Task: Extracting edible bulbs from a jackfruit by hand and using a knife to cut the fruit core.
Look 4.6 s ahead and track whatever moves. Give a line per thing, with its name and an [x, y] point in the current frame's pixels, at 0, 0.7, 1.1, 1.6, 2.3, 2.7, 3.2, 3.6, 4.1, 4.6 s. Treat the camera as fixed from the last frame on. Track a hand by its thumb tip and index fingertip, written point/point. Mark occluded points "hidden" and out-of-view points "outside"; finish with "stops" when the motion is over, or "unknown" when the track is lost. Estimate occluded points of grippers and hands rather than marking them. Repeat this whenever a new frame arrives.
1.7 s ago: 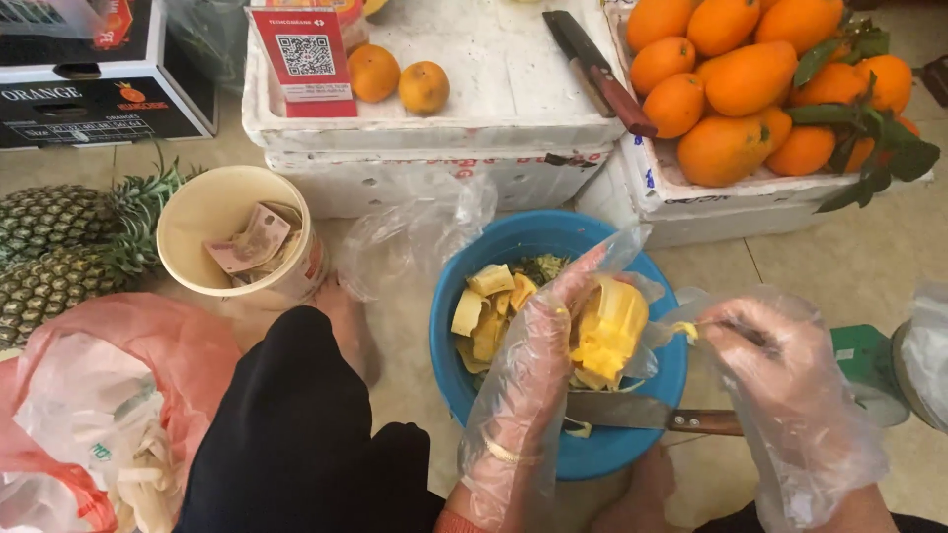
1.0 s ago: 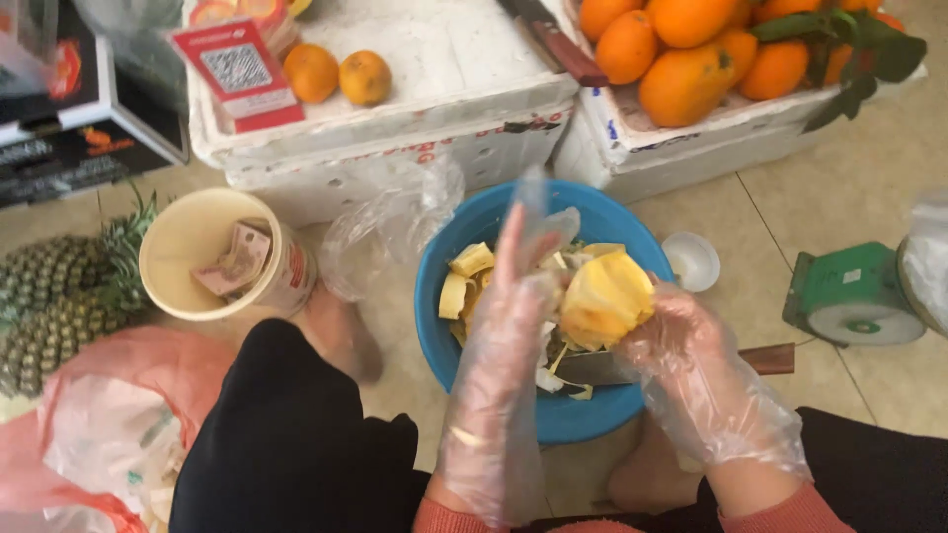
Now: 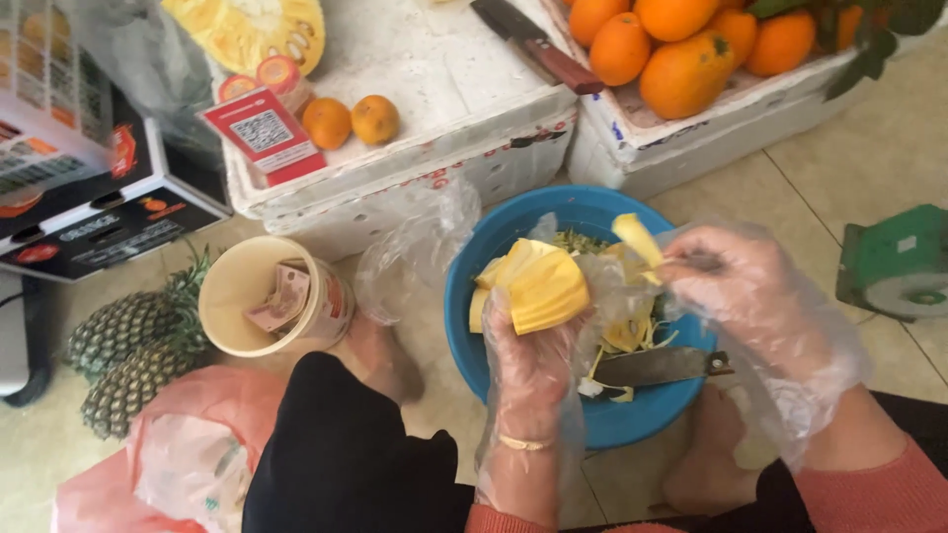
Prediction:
fan-shaped yellow jackfruit piece: [541, 286] [544, 296] [522, 286] [548, 286] [544, 291] [522, 296] [529, 306] [561, 317] [587, 321] [575, 322]
left hand: [503, 293]/[531, 262] [473, 280]/[509, 242] [447, 276]/[499, 240] [483, 276]/[524, 243] [506, 268]/[535, 246] [486, 293]/[509, 253] [495, 297]/[522, 254] [517, 354]/[549, 278] [540, 294]/[568, 280] [535, 298]/[566, 278]
right hand: [674, 282]/[663, 271] [656, 268]/[646, 255] [637, 294]/[604, 233] [639, 269]/[640, 250] [572, 320]/[568, 299] [571, 322]/[571, 301] [593, 309]/[593, 295] [653, 253]/[648, 239] [651, 292]/[638, 268] [609, 307]/[598, 288]

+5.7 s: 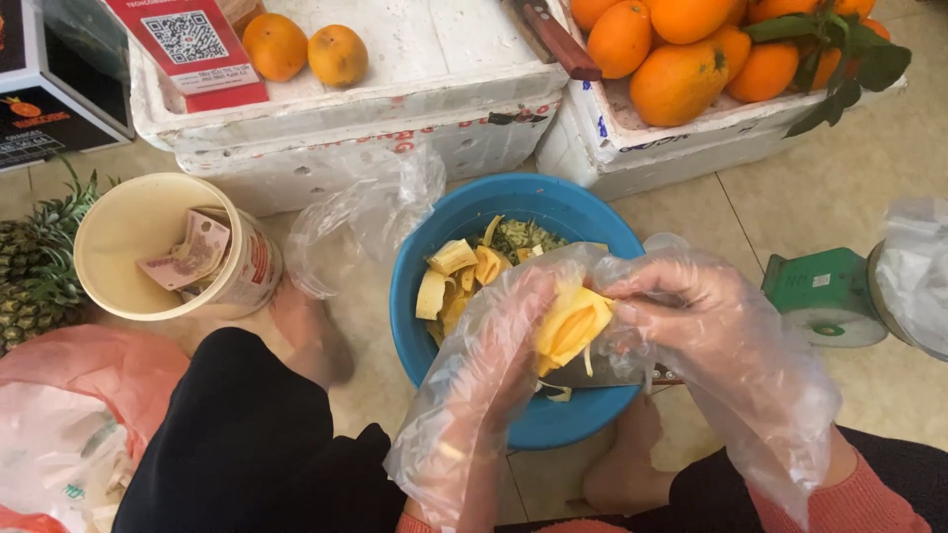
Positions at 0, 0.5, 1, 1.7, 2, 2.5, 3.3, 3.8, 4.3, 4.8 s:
fan-shaped yellow jackfruit piece: [570, 326] [577, 329] [596, 332] [566, 298] [512, 273] [561, 312] [571, 319] [575, 320] [581, 323] [588, 325]
left hand: [545, 291]/[563, 280] [555, 294]/[576, 287] [583, 305]/[597, 294] [537, 273]/[561, 256] [464, 251]/[488, 232] [516, 271]/[554, 263] [544, 276]/[573, 260] [551, 271]/[580, 283] [559, 274]/[594, 288] [569, 273]/[611, 295]
right hand: [623, 316]/[611, 307] [629, 324]/[619, 315] [630, 321]/[615, 312] [626, 355]/[640, 349] [683, 359]/[694, 352] [675, 304]/[684, 286] [639, 307]/[609, 279] [634, 324]/[612, 294] [631, 318]/[609, 284] [635, 318]/[603, 304]

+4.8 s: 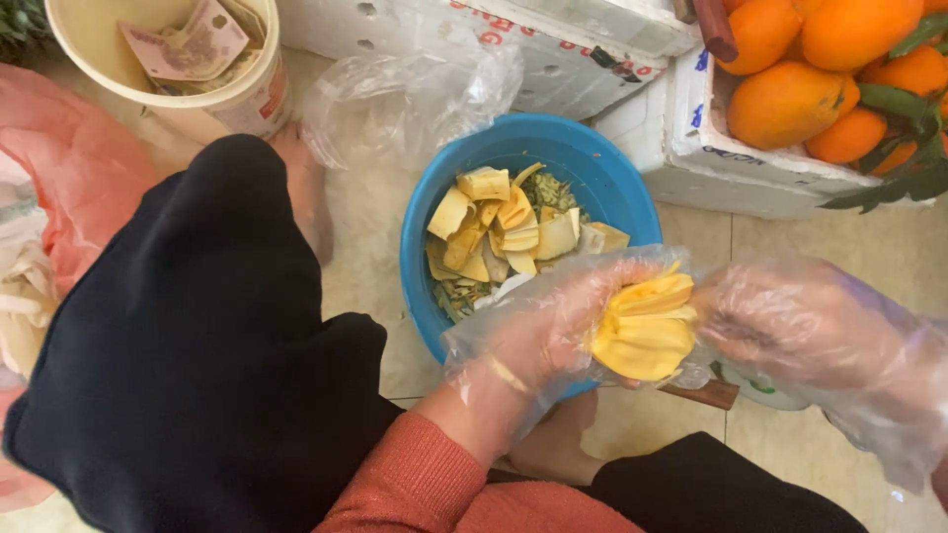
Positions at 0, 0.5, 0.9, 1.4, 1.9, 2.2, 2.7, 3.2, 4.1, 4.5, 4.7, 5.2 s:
fan-shaped yellow jackfruit piece: [644, 324] [641, 292] [601, 260] [605, 261] [686, 297] [805, 365] outside [920, 406] hidden hidden hidden hidden
left hand: [647, 267]/[680, 304] [628, 260]/[662, 239] [570, 206]/[599, 216] [564, 188]/[611, 209] [745, 258]/[719, 194] [702, 247]/[723, 160] [884, 376]/outside [696, 337]/[683, 250] [742, 188]/[660, 73] [427, 159]/[430, 89] [419, 163]/[305, 90] [397, 126]/[344, 49]
right hand: [715, 336]/[692, 311] [726, 340]/[712, 326] [619, 355]/[626, 354] [626, 325]/[635, 301] [766, 315]/[701, 246] [740, 411]/[821, 366] outside [935, 390]/outside outside [622, 239]/[631, 162] [529, 226]/[560, 162] [506, 219]/[542, 163]

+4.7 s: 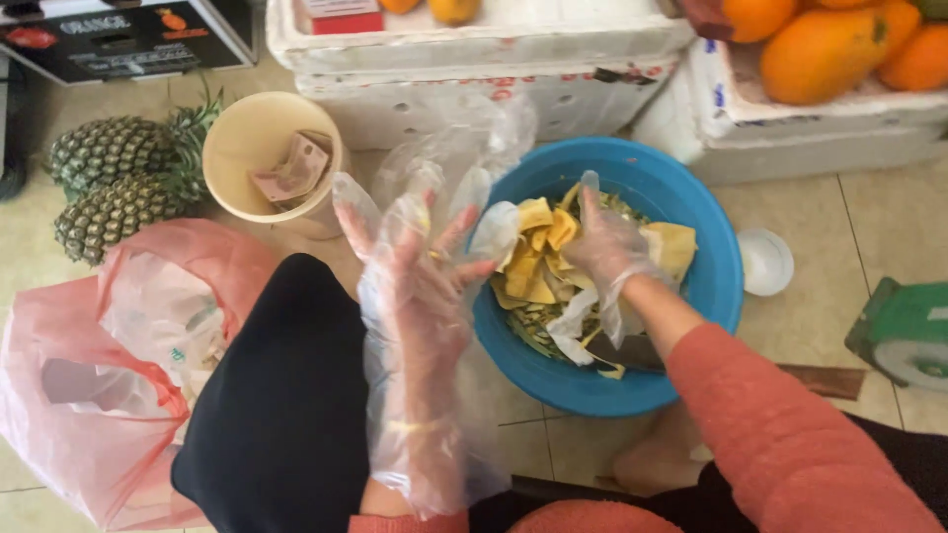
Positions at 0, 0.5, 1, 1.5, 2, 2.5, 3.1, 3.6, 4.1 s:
chunky yellow jackfruit piece: [560, 234] [562, 232] [669, 233] [738, 275] [653, 279] [630, 254] [642, 249] [654, 254] [586, 255]
left hand: [412, 236]/[340, 203] [393, 214]/[356, 171] [510, 230]/[470, 206] [583, 252]/[619, 204] [570, 259]/[643, 224] [566, 242]/[647, 227] [585, 256]/[632, 230] [601, 258]/[633, 223] [543, 245]/[617, 225]
right hand: [565, 250]/[583, 186] [547, 247]/[571, 189] [662, 282]/[796, 151] [805, 357]/[887, 187] [706, 371]/[942, 192] [764, 376]/[790, 354] [709, 372]/[707, 338] [707, 367]/[704, 339] [746, 318]/[738, 305]

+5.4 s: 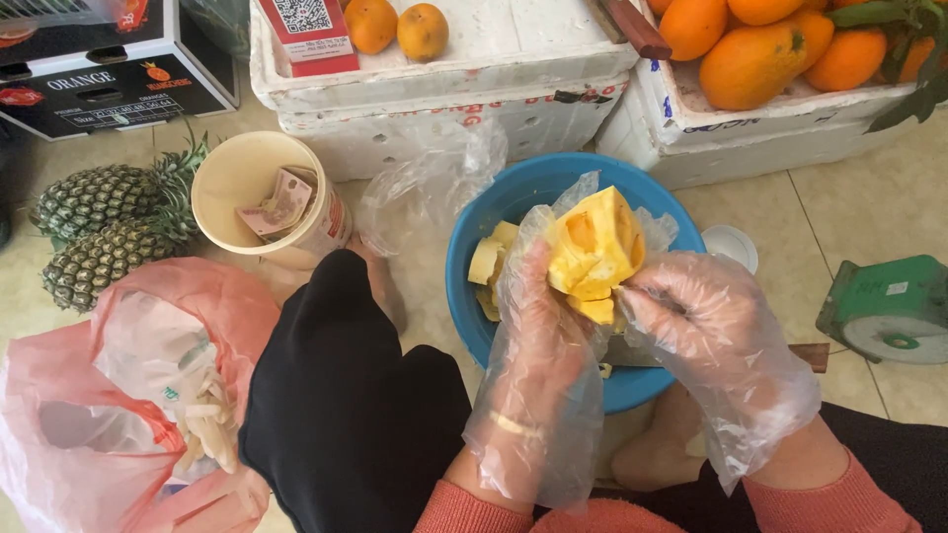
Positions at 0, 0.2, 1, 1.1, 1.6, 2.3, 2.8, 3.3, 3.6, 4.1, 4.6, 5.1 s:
chunky yellow jackfruit piece: [595, 252] [596, 250] [604, 258] [619, 261] [600, 246] [594, 243] [603, 245] [602, 243] [599, 242] [594, 239] [594, 238] [577, 245]
left hand: [538, 246]/[558, 226] [539, 244]/[558, 223] [540, 241]/[574, 227] [568, 255]/[570, 222] [557, 260]/[586, 220] [552, 258]/[572, 210] [594, 283]/[575, 215] [593, 283]/[573, 215] [600, 285]/[570, 215] [597, 285]/[562, 214] [578, 280]/[565, 216] [539, 264]/[559, 209]
right hand: [630, 304]/[631, 291] [630, 301]/[632, 288] [652, 277]/[651, 275] [662, 288]/[655, 281] [724, 265]/[716, 250] [686, 282]/[689, 272] [641, 286]/[646, 272] [642, 285]/[651, 271] [639, 285]/[648, 265] [641, 277]/[642, 263] [644, 275]/[642, 263] [684, 263]/[676, 256]

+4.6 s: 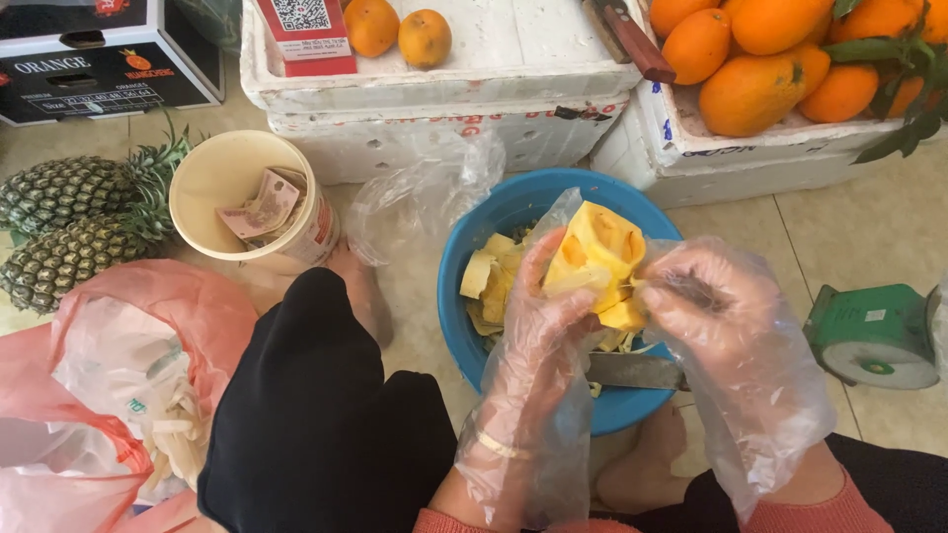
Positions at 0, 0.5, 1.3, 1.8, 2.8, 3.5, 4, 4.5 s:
chunky yellow jackfruit piece: [598, 262] [583, 269] [615, 284] [624, 284] [603, 268] [600, 273] [609, 266] [607, 265]
left hand: [583, 305]/[568, 237] [545, 289]/[563, 230] [562, 298]/[590, 244] [598, 314]/[601, 247] [614, 312]/[571, 240] [555, 290]/[573, 238] [561, 285]/[581, 234] [599, 297]/[580, 235]
right hand: [652, 304]/[649, 291] [690, 291]/[683, 284] [698, 325]/[701, 307] [661, 324]/[678, 311] [657, 307]/[653, 306] [696, 301]/[691, 290] [709, 304]/[708, 279] [651, 300]/[661, 290]

